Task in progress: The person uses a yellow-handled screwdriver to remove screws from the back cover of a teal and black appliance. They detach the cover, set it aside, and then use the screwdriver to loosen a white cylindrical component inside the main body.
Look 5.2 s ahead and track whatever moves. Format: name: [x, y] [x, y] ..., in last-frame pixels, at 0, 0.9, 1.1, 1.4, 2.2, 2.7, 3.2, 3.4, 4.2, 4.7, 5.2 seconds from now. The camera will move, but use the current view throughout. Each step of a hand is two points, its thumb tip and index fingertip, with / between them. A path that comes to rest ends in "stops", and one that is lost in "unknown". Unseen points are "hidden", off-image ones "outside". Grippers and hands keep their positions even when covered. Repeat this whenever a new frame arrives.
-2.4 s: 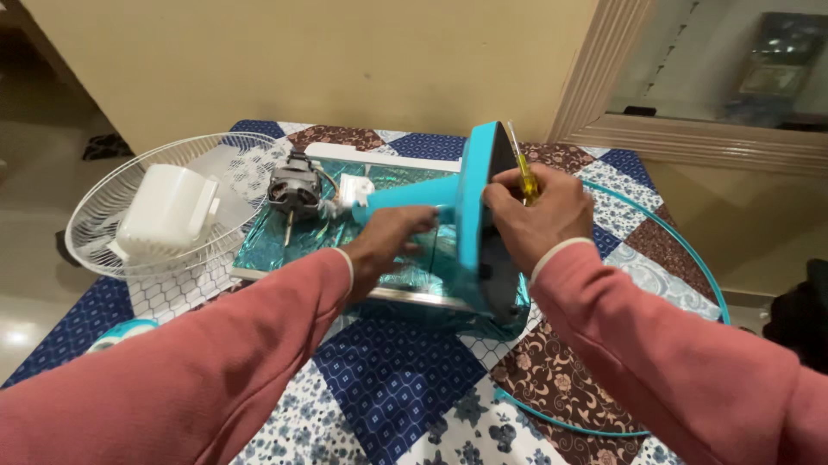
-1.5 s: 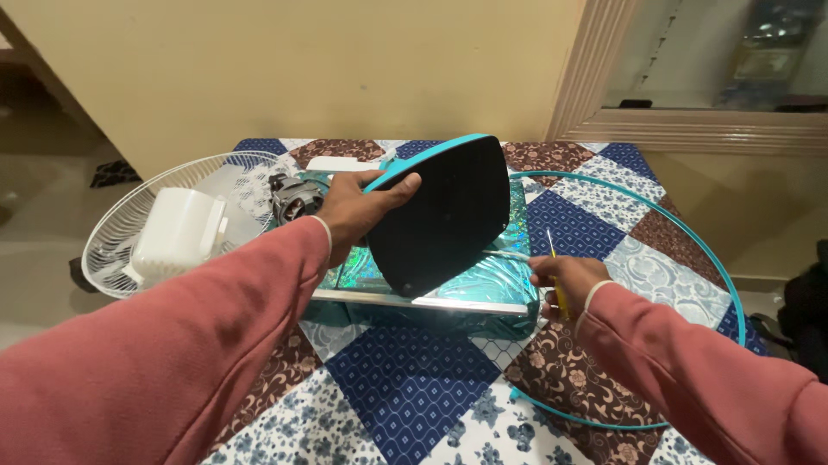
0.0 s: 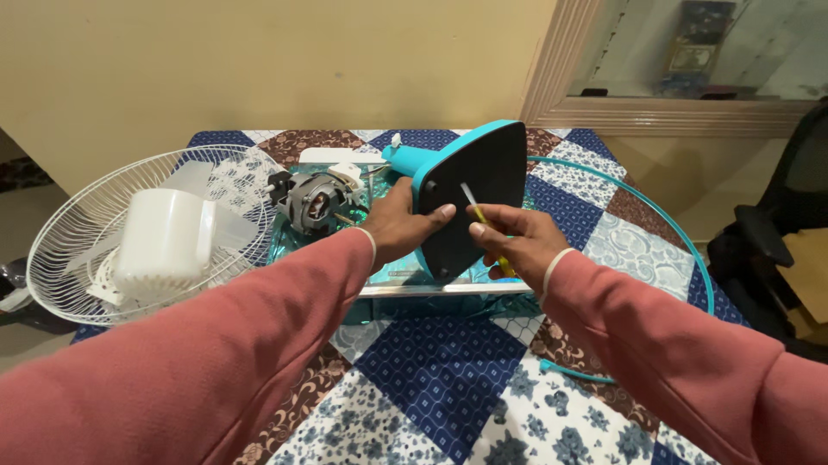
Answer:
teal and black fan base: [471, 196] [477, 181] [477, 176] [478, 173] [477, 169] [477, 172] [475, 168] [475, 166] [475, 164] stops
yellow-handled screwdriver: [485, 223] [488, 210] [488, 201] [486, 190] [485, 196] [474, 198] [472, 188] [474, 181] [476, 185] [494, 186] [480, 183]
black rubber foot with screw: [444, 273] [458, 258] [458, 255] [460, 254] [462, 252] [461, 254] [459, 255] [457, 253] [461, 249] [465, 250] [467, 247]
right hand: [473, 228]/[467, 213] [492, 211]/[481, 209] [490, 202]/[482, 206] [488, 189]/[480, 199] [491, 181]/[474, 205] [484, 186]/[474, 202] [480, 174]/[474, 201] [479, 181]/[480, 181] [486, 178]/[483, 195] [489, 197]/[498, 182] [491, 184]/[489, 183]

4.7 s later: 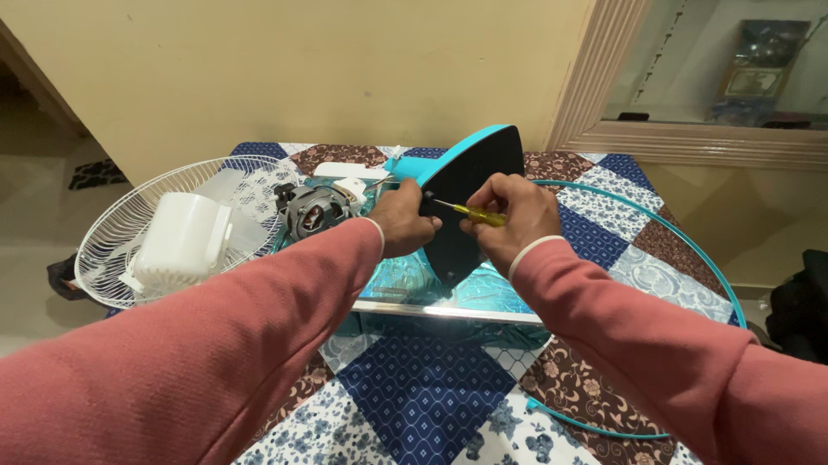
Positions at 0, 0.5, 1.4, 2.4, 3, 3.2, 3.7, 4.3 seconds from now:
teal and black fan base: [468, 187] [468, 184] [469, 184] [426, 208] [458, 183] [466, 188] [454, 190] [463, 193]
yellow-handled screwdriver: [472, 213] [458, 209] [483, 204] [527, 179] [572, 149] [586, 124] [429, 136] [448, 138]
black rubber foot with screw: [428, 195] [428, 193] [429, 194] [360, 184] [380, 131] [390, 136] [403, 131] [410, 136]
black rubber foot with screw: [450, 275] [452, 272] [455, 271] [380, 273] [404, 254] [412, 258] [438, 257] [437, 260]
left hand: [438, 222]/[414, 201] [440, 220]/[416, 201] [440, 220]/[414, 202] [370, 195]/[374, 199] [385, 142]/[404, 168] [402, 156]/[415, 181] [425, 154]/[406, 146] [429, 158]/[415, 150]
right hand: [467, 224]/[477, 209] [468, 210]/[469, 209] [475, 217]/[465, 199] [495, 180]/[505, 196] [526, 158]/[542, 173] [552, 137]/[580, 154] [438, 137]/[445, 132] [457, 128]/[467, 132]

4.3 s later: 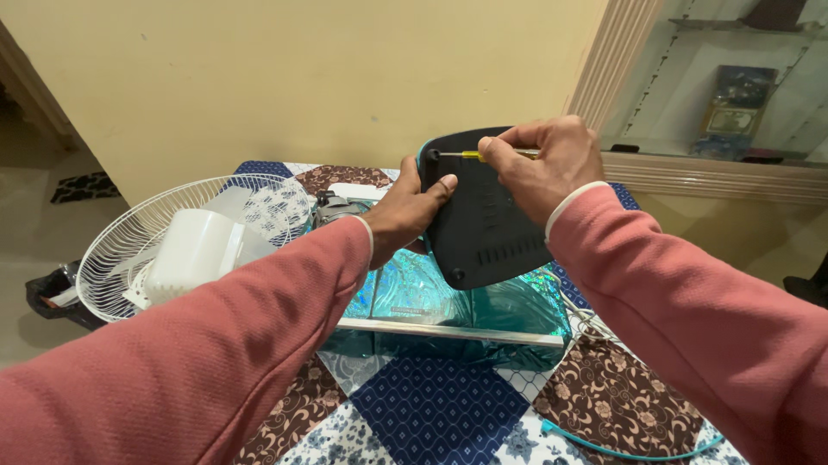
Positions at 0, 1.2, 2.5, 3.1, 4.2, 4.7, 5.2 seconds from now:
teal and black fan base: [484, 209] [477, 215] [474, 192] [474, 190] [474, 177] [471, 184] [476, 190]
yellow-handled screwdriver: [476, 155] [466, 144] [473, 112] [458, 113] [468, 120] [439, 99] [448, 93]
black rubber foot with screw: [433, 154] [429, 152] [424, 132] [424, 133] [420, 125] [420, 127] [426, 131]
black rubber foot with screw: [458, 275] [455, 271] [461, 250] [462, 248] [468, 236] [473, 235] [466, 243]
left hand: [453, 175]/[436, 167] [450, 172]/[431, 159] [432, 136]/[425, 145] [431, 137]/[423, 143] [427, 127]/[417, 134] [432, 125]/[420, 134] [441, 138]/[427, 139]
right hand: [488, 146]/[494, 150] [461, 135]/[469, 134] [455, 120]/[455, 103] [452, 109]/[454, 104] [472, 134]/[466, 111] [420, 128]/[425, 113] [425, 130]/[434, 119]

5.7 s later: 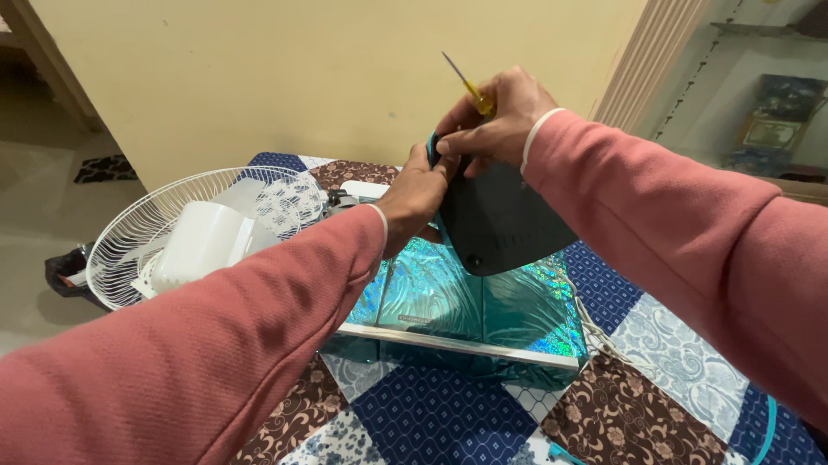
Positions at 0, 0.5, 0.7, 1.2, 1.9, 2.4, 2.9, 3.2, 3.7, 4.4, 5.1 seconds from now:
teal and black fan base: [498, 204] [504, 196] [505, 207] [507, 209] [505, 217] [502, 218] [496, 215] [473, 194] [459, 185] [485, 158] [490, 163]
yellow-handled screwdriver: [474, 92] [584, 150] [622, 240] [575, 305] [581, 308] [618, 302] [596, 212] [604, 223] [572, 195] [526, 192] [509, 234]
black rubber foot with screw: [440, 142] [528, 183] [571, 262] [552, 325] stops
black rubber foot with screw: [474, 262] [464, 269] [460, 278] [458, 279] [451, 283] [449, 286] [449, 283] [434, 271] [415, 263] [465, 230] [470, 235]
left hand: [454, 145]/[444, 150] [450, 160]/[434, 155] [454, 166]/[440, 157] [455, 167]/[446, 160] [457, 172]/[452, 167] [454, 176]/[450, 171] [444, 174]/[436, 171] [398, 158]/[406, 171] [381, 170]/[394, 188] [439, 169]/[466, 190] [447, 171]/[467, 195]
right hand: [442, 144]/[443, 134] [538, 184]/[538, 177] [578, 255]/[573, 250] [552, 325]/[554, 316] [560, 333]/[555, 320] [588, 318]/[587, 315] [573, 234]/[568, 224] [563, 242]/[574, 220] [548, 192]/[548, 211] [533, 199]/[525, 195] [515, 228]/[512, 238]

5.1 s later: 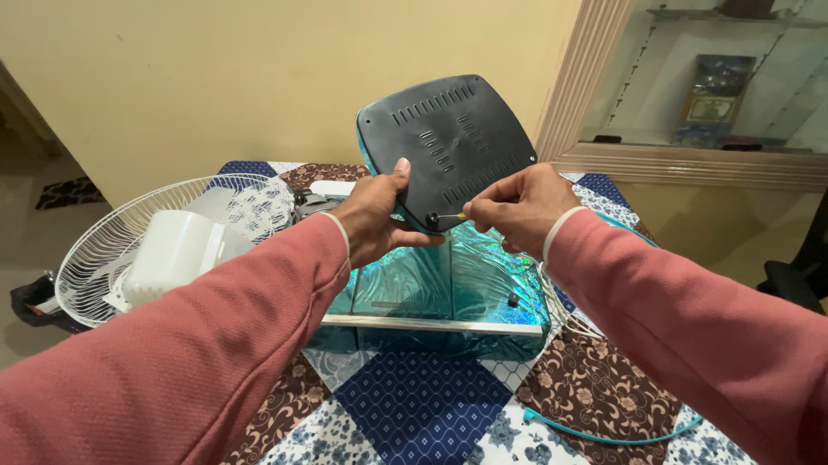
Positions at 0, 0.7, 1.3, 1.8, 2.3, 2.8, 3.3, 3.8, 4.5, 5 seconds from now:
yellow-handled screwdriver: [466, 214] [449, 227] [440, 226] [463, 213] [462, 217] [452, 218] [471, 205] [462, 211] [452, 215] [469, 204]
black rubber foot with screw: [432, 220] [425, 235] [420, 234] [425, 229] [433, 237] [428, 232] [429, 228] [428, 226] [425, 228] [431, 218]
left hand: [405, 160]/[427, 182] [400, 172]/[421, 199] [397, 172]/[418, 197] [403, 167]/[419, 189] [411, 172]/[432, 197] [403, 170]/[422, 193] [403, 168]/[425, 190] [401, 165]/[423, 188] [399, 168]/[419, 189] [398, 159]/[424, 180]
right hand: [469, 208]/[469, 218] [449, 223]/[461, 230] [468, 235]/[442, 228] [456, 218]/[455, 210] [480, 227]/[454, 223] [453, 214]/[459, 208] [459, 209]/[465, 202] [462, 197]/[475, 196] [442, 208]/[472, 209] [454, 213]/[456, 206]

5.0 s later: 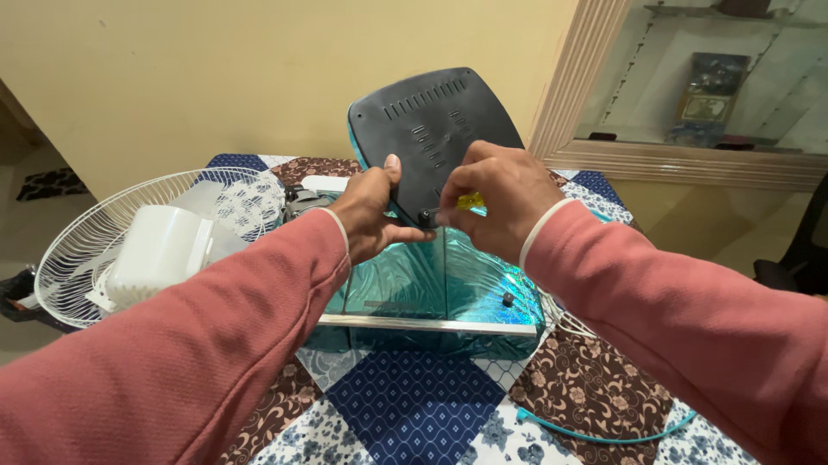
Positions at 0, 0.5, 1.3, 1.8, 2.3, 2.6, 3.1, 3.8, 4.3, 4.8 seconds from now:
teal and black fan base: [435, 142] [432, 141] [425, 129] [425, 130] [424, 126] [430, 128] [432, 131] [451, 143] [447, 144] [422, 148]
yellow-handled screwdriver: [466, 203] [462, 194] [465, 192] [450, 169] [433, 182] [443, 186] [530, 177] [549, 285] [560, 284] [558, 260]
black rubber foot with screw: [426, 216] [424, 214] [423, 200] [424, 202] [426, 202] [436, 198] [485, 180] [520, 300] stops
left hand: [393, 156]/[420, 177] [390, 155]/[415, 175] [384, 148]/[411, 158] [384, 151]/[415, 162] [387, 148]/[417, 155] [397, 143]/[423, 154] [395, 143]/[422, 156] [414, 146]/[432, 167] [402, 144]/[429, 166] [339, 133]/[364, 163]
right hand: [450, 212]/[452, 205] [456, 213]/[448, 197] [469, 209]/[463, 189] [431, 204]/[438, 183] [429, 195]/[433, 189] [443, 191]/[441, 187] [489, 179]/[490, 178] [521, 292]/[531, 300] [527, 294]/[530, 295] [523, 201]/[520, 222]

